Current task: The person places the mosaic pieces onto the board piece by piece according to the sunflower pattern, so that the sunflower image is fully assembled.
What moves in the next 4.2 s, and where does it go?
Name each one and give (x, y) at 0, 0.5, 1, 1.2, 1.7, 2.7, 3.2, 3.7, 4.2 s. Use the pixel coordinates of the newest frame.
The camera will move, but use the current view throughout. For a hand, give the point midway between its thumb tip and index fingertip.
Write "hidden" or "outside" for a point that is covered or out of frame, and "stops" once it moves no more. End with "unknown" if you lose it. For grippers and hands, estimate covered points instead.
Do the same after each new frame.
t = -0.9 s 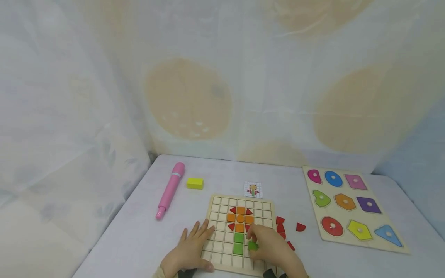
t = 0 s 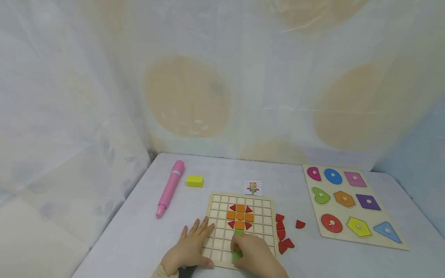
red quarter-circle tile: (300, 224) (300, 224) (300, 224) (300, 224) (301, 223) (298, 224) (300, 224) (292, 224) (273, 230)
right hand: (234, 258) (236, 251) (278, 222) (288, 221) (300, 226) (298, 225) (298, 224) (290, 225) (269, 231)

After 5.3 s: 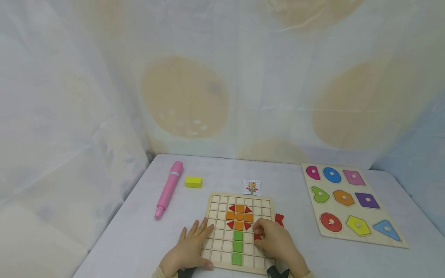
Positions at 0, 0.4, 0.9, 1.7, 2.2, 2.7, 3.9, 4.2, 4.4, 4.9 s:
red quarter-circle tile: (281, 224) (281, 224) (281, 224) (280, 226) (286, 227) (287, 225) (252, 228) (248, 233) (248, 237) (248, 238)
right hand: (254, 237) (259, 230) (278, 216) (281, 226) (285, 227) (288, 227) (255, 230) (250, 235) (250, 238) (248, 240)

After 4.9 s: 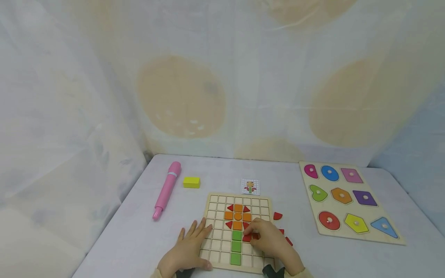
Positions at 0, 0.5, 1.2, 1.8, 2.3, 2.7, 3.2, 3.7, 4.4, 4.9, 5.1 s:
red quarter-circle tile: (277, 215) (277, 215) (277, 215) (277, 216) (279, 217) (279, 219) (279, 219) (275, 217) (251, 234) (235, 250) (226, 259)
right hand: (247, 240) (248, 236) (278, 210) (279, 213) (275, 215) (278, 217) (279, 218) (273, 215) (248, 235) (245, 244) (243, 244)

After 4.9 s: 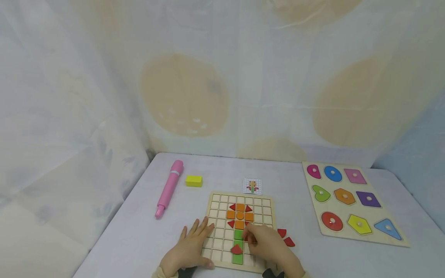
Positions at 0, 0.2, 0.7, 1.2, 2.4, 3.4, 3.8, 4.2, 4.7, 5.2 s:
red quarter-circle tile: (236, 249) (228, 258) (228, 258) (228, 258) (249, 249) stops
right hand: (246, 244) (245, 244) (232, 252) (225, 262) (248, 251) (246, 245) (259, 229) (281, 225) (280, 228) (280, 224)

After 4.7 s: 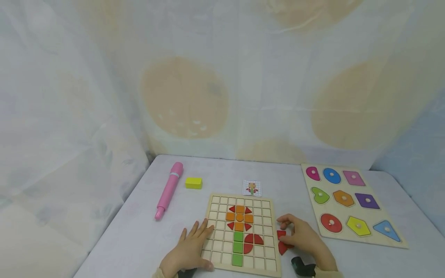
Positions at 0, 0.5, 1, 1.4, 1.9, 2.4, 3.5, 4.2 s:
red quarter-circle tile: (281, 234) (282, 228) (273, 223) (257, 224) (253, 226) (240, 233) (230, 233) (230, 237)
right hand: (279, 229) (279, 225) (271, 219) (254, 221) (249, 223) (237, 231) (225, 234) (227, 233)

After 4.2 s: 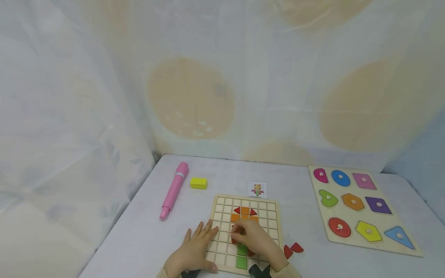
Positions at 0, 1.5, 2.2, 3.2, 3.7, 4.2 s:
red quarter-circle tile: (297, 248) (297, 248) (297, 248) (297, 248) (296, 247) (279, 240)
right hand: (232, 235) (233, 236) (238, 229) (297, 246) (296, 244) (279, 238)

